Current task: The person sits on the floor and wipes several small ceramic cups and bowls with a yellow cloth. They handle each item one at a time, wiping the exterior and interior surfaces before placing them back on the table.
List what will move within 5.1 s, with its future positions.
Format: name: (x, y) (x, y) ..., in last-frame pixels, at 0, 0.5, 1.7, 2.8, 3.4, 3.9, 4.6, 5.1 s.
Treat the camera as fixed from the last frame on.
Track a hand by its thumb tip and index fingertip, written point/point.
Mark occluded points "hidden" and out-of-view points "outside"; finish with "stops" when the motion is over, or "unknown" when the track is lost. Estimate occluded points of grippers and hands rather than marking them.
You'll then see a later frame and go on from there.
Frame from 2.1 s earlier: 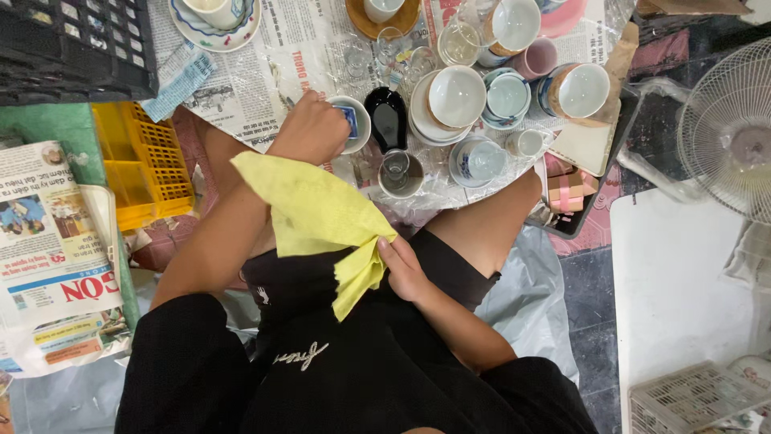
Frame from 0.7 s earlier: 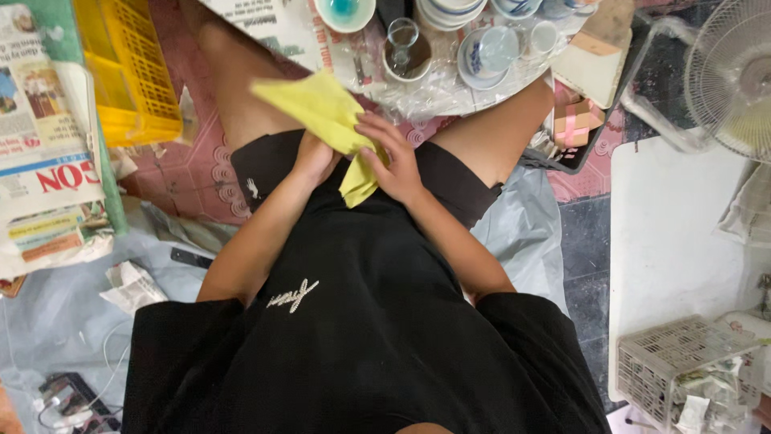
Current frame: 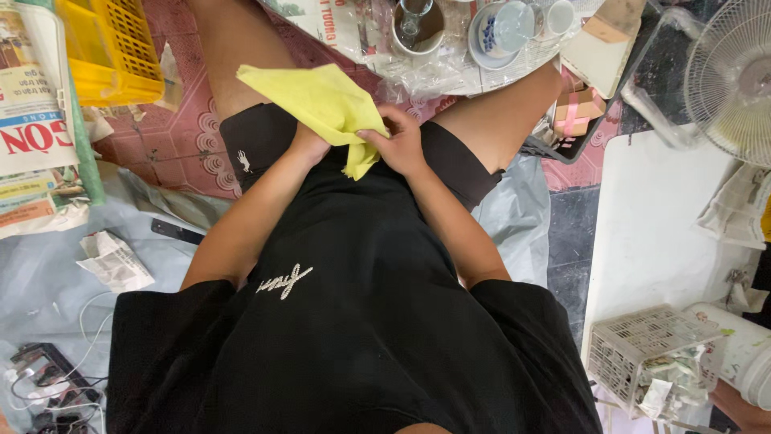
yellow cloth: (323, 104) (346, 85) (362, 127) (363, 126) (365, 102) (370, 90) (370, 110) (374, 110)
left hand: (348, 113)/(343, 93) (330, 97)/(342, 88) (354, 110)/(361, 109) (354, 104)/(366, 101) (347, 94)/(363, 89) (363, 110)/(370, 98) (362, 105)/(371, 106) (357, 103)/(371, 103)
right hand: (360, 133)/(364, 117) (373, 119)/(388, 120) (386, 109)/(375, 102) (378, 105)/(370, 107) (390, 105)/(394, 94) (389, 112)/(385, 85) (393, 107)/(377, 103) (390, 107)/(380, 96)

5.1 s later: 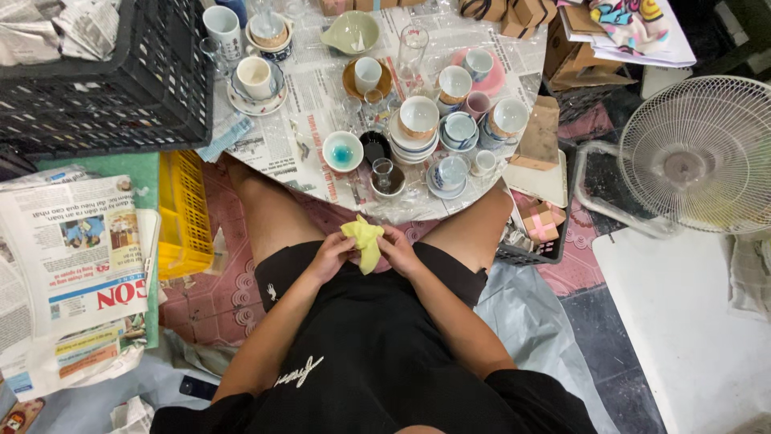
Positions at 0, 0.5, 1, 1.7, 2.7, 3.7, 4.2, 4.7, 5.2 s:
yellow cloth: (365, 241) (359, 242) (358, 256) (359, 246) (358, 248) (358, 248) (361, 246) (355, 249) (354, 251)
right hand: (377, 237)/(369, 231) (373, 238)/(367, 225) (364, 252)/(361, 245) (367, 241)/(360, 237) (362, 253)/(360, 240) (366, 237)/(358, 237) (373, 229)/(361, 237) (367, 232)/(356, 242) (365, 243)/(360, 245)

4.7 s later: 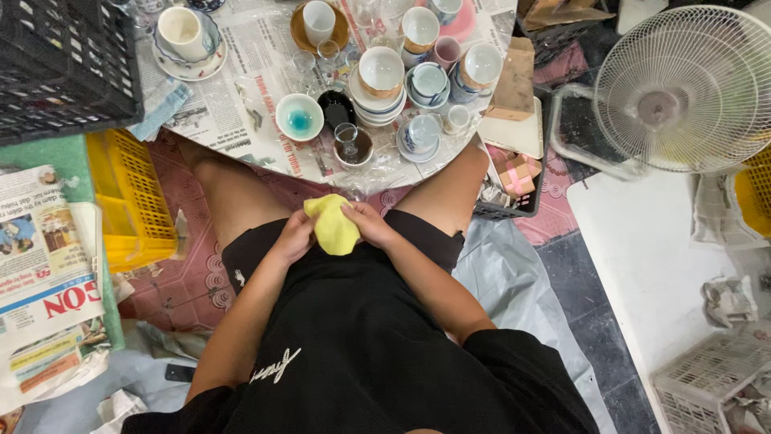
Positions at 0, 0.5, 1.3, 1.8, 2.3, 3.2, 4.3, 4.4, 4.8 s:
left hand: (320, 215)/(330, 208) (319, 210)/(331, 209) (311, 210)/(326, 212) (320, 218)/(325, 210) (323, 219)/(330, 208) (314, 204)/(328, 211) (306, 205)/(322, 202) (309, 204)/(324, 204) (314, 206)/(318, 200)
right hand: (343, 206)/(333, 216) (342, 217)/(337, 219) (339, 210)/(325, 212) (335, 217)/(326, 208) (342, 206)/(330, 211) (339, 209)/(327, 212) (335, 211)/(338, 202) (340, 208)/(334, 205) (332, 220)/(327, 211)

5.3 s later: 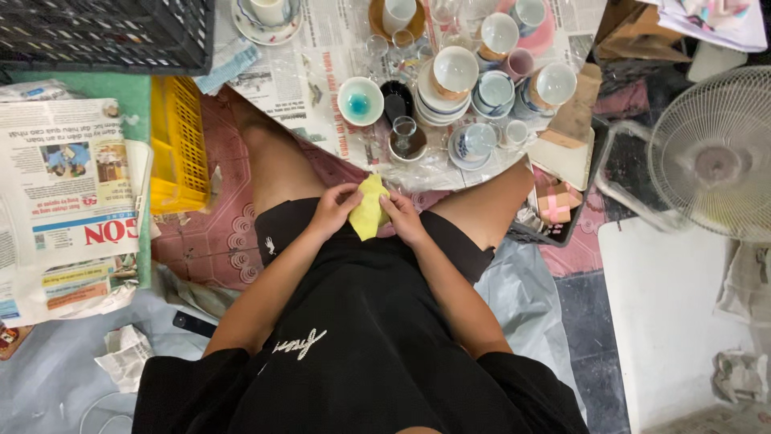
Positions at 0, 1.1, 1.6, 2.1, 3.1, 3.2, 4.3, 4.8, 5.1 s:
yellow cloth: (369, 207) (365, 198) (369, 202) (374, 201) (367, 188) (367, 188) (371, 208) (371, 194) (372, 199)
left hand: (361, 195)/(364, 191) (347, 178)/(360, 181) (356, 178)/(354, 181) (362, 189)/(367, 192) (357, 184)/(364, 181) (360, 188)/(364, 182) (365, 196)/(370, 199) (364, 202)/(367, 184) (369, 215)/(370, 198)

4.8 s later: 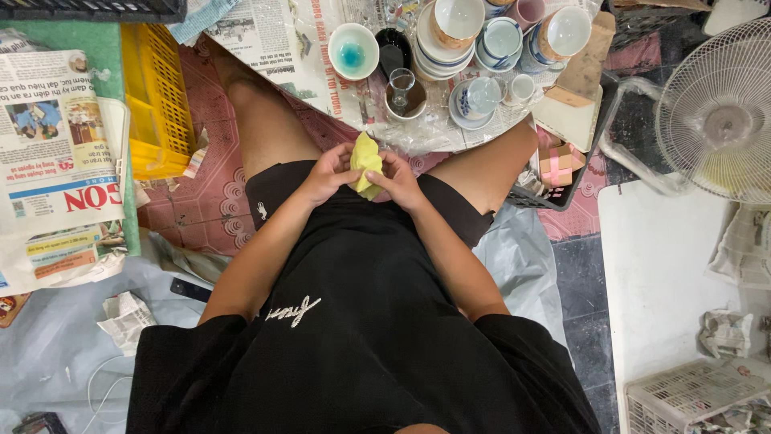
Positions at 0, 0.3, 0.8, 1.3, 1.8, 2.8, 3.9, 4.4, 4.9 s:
left hand: (360, 173)/(362, 153) (365, 186)/(365, 169) (365, 183)/(361, 170) (351, 158)/(360, 155) (357, 161)/(367, 167) (353, 169)/(365, 162) (348, 154)/(361, 157) (357, 170)/(367, 163) (343, 151)/(355, 153)
right hand: (369, 176)/(369, 164) (368, 179)/(367, 170) (375, 165)/(368, 169) (376, 169)/(366, 161) (378, 163)/(367, 171) (377, 173)/(366, 169) (378, 163)/(365, 161) (384, 157)/(371, 162) (366, 181)/(361, 173)

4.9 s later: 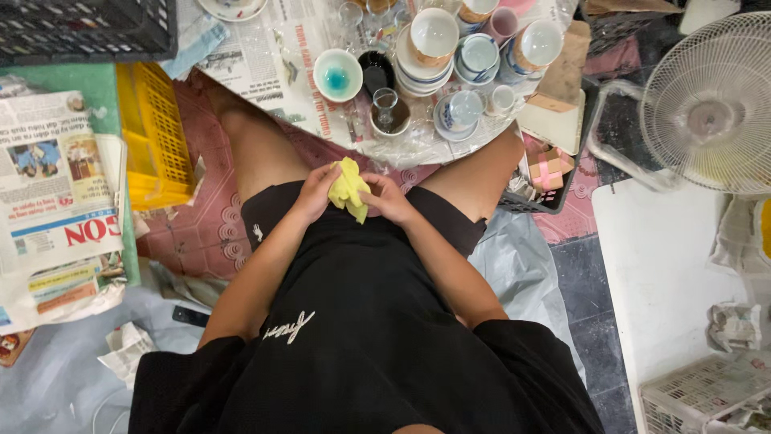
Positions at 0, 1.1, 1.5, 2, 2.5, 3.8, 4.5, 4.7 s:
left hand: (337, 168)/(349, 169) (344, 180)/(354, 171) (346, 185)/(357, 181) (349, 177)/(356, 186) (337, 167)/(349, 171) (340, 175)/(348, 163) (332, 168)/(344, 162) (337, 173)/(347, 165)
right hand: (360, 195)/(355, 187) (371, 180)/(360, 179) (372, 181)/(360, 182) (360, 193)/(356, 196) (366, 180)/(362, 174) (360, 185)/(360, 163) (361, 188)/(361, 165) (366, 181)/(362, 165)

